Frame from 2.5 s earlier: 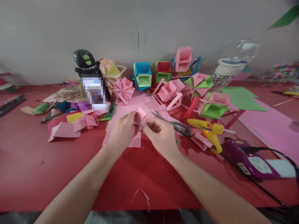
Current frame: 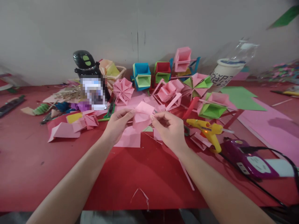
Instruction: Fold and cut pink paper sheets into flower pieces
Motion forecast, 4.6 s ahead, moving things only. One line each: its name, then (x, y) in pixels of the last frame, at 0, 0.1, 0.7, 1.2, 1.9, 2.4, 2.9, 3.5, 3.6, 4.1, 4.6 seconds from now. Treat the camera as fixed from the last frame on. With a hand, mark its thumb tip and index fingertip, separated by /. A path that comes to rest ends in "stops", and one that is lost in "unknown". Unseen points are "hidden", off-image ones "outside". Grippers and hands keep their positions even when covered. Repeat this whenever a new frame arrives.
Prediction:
folded pink paper piece: (143, 115) (143, 115) (144, 118) (145, 119) (145, 120) (147, 122) (147, 119) (148, 123) stops
left hand: (137, 112)/(135, 117) (138, 112)/(136, 117) (141, 116)/(138, 119) (140, 118)/(137, 124) (137, 118)/(137, 110) (138, 120)/(142, 118) (137, 119)/(143, 118) (134, 119)/(140, 119) (136, 119)/(140, 120) (138, 122)/(144, 122) (145, 123)/(146, 125)
right hand: (152, 118)/(152, 120) (152, 117)/(152, 120) (153, 115)/(153, 119) (154, 114)/(154, 118) (153, 115)/(153, 117) (153, 115)/(155, 115) (152, 116)/(157, 120) (151, 118)/(154, 120) (152, 119)/(154, 120) (150, 120)/(151, 121) (152, 118)/(149, 113)

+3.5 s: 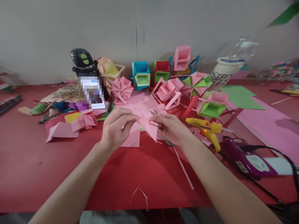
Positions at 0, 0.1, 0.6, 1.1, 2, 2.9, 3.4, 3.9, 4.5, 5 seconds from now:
folded pink paper piece: (147, 122) (148, 122) (147, 124) (147, 122) (144, 122) (141, 121) (144, 127) (144, 125) (144, 124) (145, 117)
left hand: (133, 118)/(139, 118) (135, 119)/(139, 119) (137, 122)/(143, 121) (144, 122)/(145, 124) (140, 118)/(140, 117) (139, 115)/(138, 114) (142, 122)/(144, 120) (143, 122)/(145, 124) (146, 122)/(142, 126) (138, 117)/(140, 120)
right hand: (150, 117)/(153, 119) (151, 118)/(153, 120) (149, 119)/(150, 120) (151, 117)/(148, 112) (152, 119)/(150, 120) (152, 118)/(148, 113) (148, 120)/(147, 119) (147, 120)/(146, 117) (147, 119)/(146, 119) (154, 114)/(154, 114)

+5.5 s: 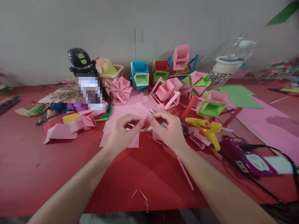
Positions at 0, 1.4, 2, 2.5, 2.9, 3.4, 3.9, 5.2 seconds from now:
folded pink paper piece: (146, 121) (145, 124) (143, 126) (142, 124) (140, 121) (140, 114) (139, 110) (142, 111)
left hand: (142, 122)/(144, 122) (146, 121)/(147, 122) (143, 123)/(145, 123) (142, 120)/(142, 118) (140, 117)/(139, 116) (134, 113)/(132, 110) (127, 109)/(125, 105) (132, 111)/(130, 108)
right hand: (151, 118)/(151, 122) (148, 123)/(149, 127) (147, 123)/(146, 126) (146, 124)/(140, 122) (143, 126)/(137, 120) (142, 127)/(138, 123) (148, 115)/(152, 121) (147, 116)/(148, 126)

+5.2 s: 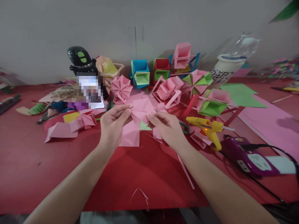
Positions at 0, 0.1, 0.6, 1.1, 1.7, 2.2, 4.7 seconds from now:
folded pink paper piece: (143, 110) (144, 109) (151, 114) (150, 119) (148, 109) (143, 110) (141, 121)
left hand: (132, 110)/(130, 107) (134, 111)/(132, 108) (148, 122)/(141, 113) (149, 130)/(145, 119) (146, 120)/(134, 124) (147, 121)/(133, 123) (144, 120)/(140, 117)
right hand: (147, 115)/(148, 125) (150, 112)/(152, 122) (159, 107)/(158, 114) (155, 108)/(158, 120) (145, 117)/(150, 122) (145, 118)/(148, 124) (147, 117)/(148, 119)

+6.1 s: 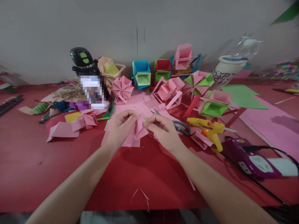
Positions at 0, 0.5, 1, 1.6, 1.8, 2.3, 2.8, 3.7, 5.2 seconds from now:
folded pink paper piece: (140, 126) (140, 127) (142, 127) (141, 123) (142, 122) (143, 119) (147, 123) (145, 122) (139, 119)
left hand: (137, 115)/(139, 118) (137, 115)/(138, 120) (141, 117)/(141, 121) (138, 115)/(138, 118) (139, 115)/(138, 119) (139, 116)/(136, 115) (146, 125)/(143, 122) (150, 125)/(140, 126) (143, 119)/(136, 114)
right hand: (144, 123)/(151, 129) (146, 124)/(150, 130) (145, 121)/(148, 126) (142, 121)/(148, 126) (145, 120)/(149, 127) (140, 124)/(145, 123) (146, 120)/(147, 114) (147, 118)/(149, 114) (144, 123)/(150, 120)

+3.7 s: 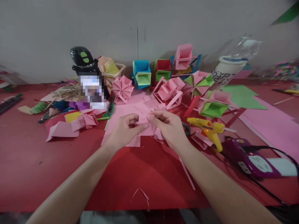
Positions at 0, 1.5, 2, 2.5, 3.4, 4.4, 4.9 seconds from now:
folded pink paper piece: (146, 122) (139, 119) (139, 119) (137, 121) (140, 122) (142, 121) (140, 120)
left hand: (150, 125)/(140, 126) (143, 119)/(136, 113) (138, 113)/(135, 115) (130, 111)/(131, 115) (135, 115)/(135, 119) (142, 118)/(139, 118) (139, 116)/(136, 116)
right hand: (148, 117)/(149, 114) (144, 123)/(150, 120) (145, 121)/(151, 119) (143, 122)/(150, 120) (140, 122)/(149, 134) (143, 120)/(155, 130) (143, 120)/(150, 130)

